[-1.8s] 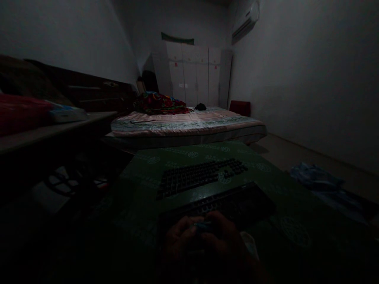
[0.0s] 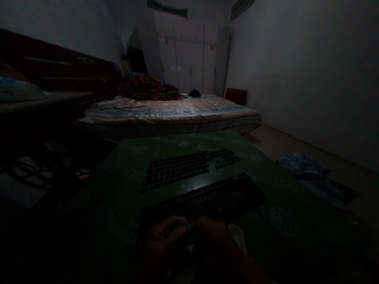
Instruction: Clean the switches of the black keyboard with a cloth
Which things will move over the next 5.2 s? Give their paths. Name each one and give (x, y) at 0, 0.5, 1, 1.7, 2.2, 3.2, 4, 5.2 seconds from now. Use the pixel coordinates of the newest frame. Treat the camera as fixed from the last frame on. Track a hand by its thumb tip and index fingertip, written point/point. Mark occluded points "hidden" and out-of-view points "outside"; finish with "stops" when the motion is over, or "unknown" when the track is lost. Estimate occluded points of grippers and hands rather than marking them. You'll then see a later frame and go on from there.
small light blue cloth: (190, 231) (191, 234) (190, 235) hidden hidden hidden hidden (223, 230)
left hand: (187, 227)/(186, 225) (192, 234)/(189, 230) (187, 230)/(186, 224) (147, 210)/(152, 211) (148, 210)/(153, 213) (145, 211)/(151, 210) (146, 208)/(150, 207) (145, 207)/(147, 206)
right hand: (196, 239)/(195, 241) (198, 241)/(199, 245) (199, 239)/(190, 230) (173, 227)/(170, 223) (177, 223)/(175, 220) (161, 224)/(160, 223) (201, 210)/(197, 207) (227, 200)/(223, 197)

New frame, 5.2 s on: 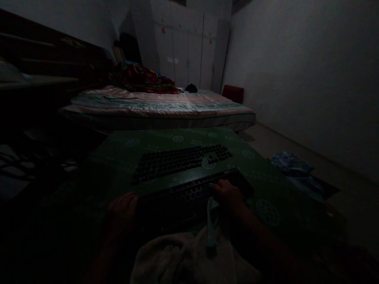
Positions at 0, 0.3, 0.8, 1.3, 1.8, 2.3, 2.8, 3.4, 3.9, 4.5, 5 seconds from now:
right hand: (217, 194)/(213, 191) (216, 194)/(211, 190) (216, 195)/(212, 191) (219, 194)/(215, 191) (220, 194)/(215, 190) (219, 198)/(214, 194) (220, 200)/(215, 196) (219, 198)/(214, 195) (220, 206)/(214, 202) (221, 207)/(215, 201) (217, 203)/(211, 198)

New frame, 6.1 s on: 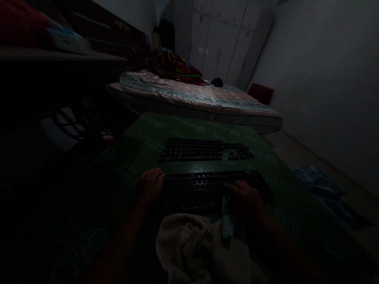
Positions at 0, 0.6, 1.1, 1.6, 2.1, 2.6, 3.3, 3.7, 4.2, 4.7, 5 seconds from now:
small light blue cloth: (227, 216) (227, 217) (227, 218) (227, 217) (227, 219) (228, 221) (228, 219) (228, 217) (227, 223) stops
right hand: (235, 194)/(228, 190) (235, 194)/(229, 191) (230, 194)/(225, 192) (233, 194)/(227, 190) (230, 190)/(226, 189) (231, 195)/(225, 192) (233, 193)/(225, 190) (231, 190)/(226, 189) (226, 192)/(222, 191) (229, 199)/(226, 199) (228, 197)/(224, 196)

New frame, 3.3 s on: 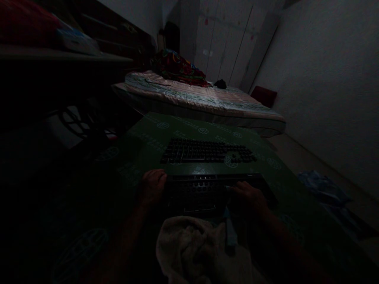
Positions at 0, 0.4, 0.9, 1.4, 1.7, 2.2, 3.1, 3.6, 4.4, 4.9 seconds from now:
small light blue cloth: (230, 223) (230, 221) (228, 227) (231, 229) (231, 228) (230, 228) (231, 231) (231, 228) (228, 226) (227, 225)
right hand: (235, 196)/(227, 193) (233, 193)/(228, 192) (228, 195)/(224, 194) (231, 202)/(228, 202) (230, 200)/(225, 199) (230, 201)/(225, 201) (227, 203)/(222, 200) (236, 203)/(229, 198) (235, 208)/(229, 205) (235, 207)/(230, 203)

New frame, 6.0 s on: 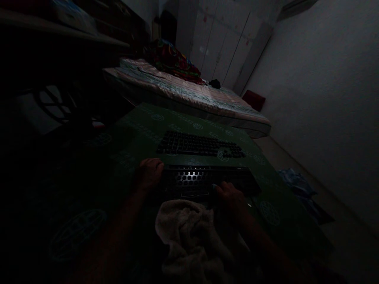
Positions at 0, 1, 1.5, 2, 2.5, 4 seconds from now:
small light blue cloth: (215, 197) (213, 199) (215, 201) (215, 200) (217, 203) (222, 209)
right hand: (220, 194)/(217, 193) (220, 200)/(215, 198) (220, 202)/(215, 199) (223, 200)/(218, 197) (226, 198)/(219, 195) (229, 196)/(223, 194)

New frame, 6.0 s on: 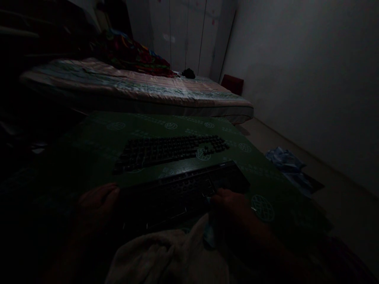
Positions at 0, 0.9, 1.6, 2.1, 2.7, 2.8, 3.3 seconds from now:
right hand: (217, 207)/(213, 206) (225, 204)/(221, 203) (236, 240)/(226, 238) unknown

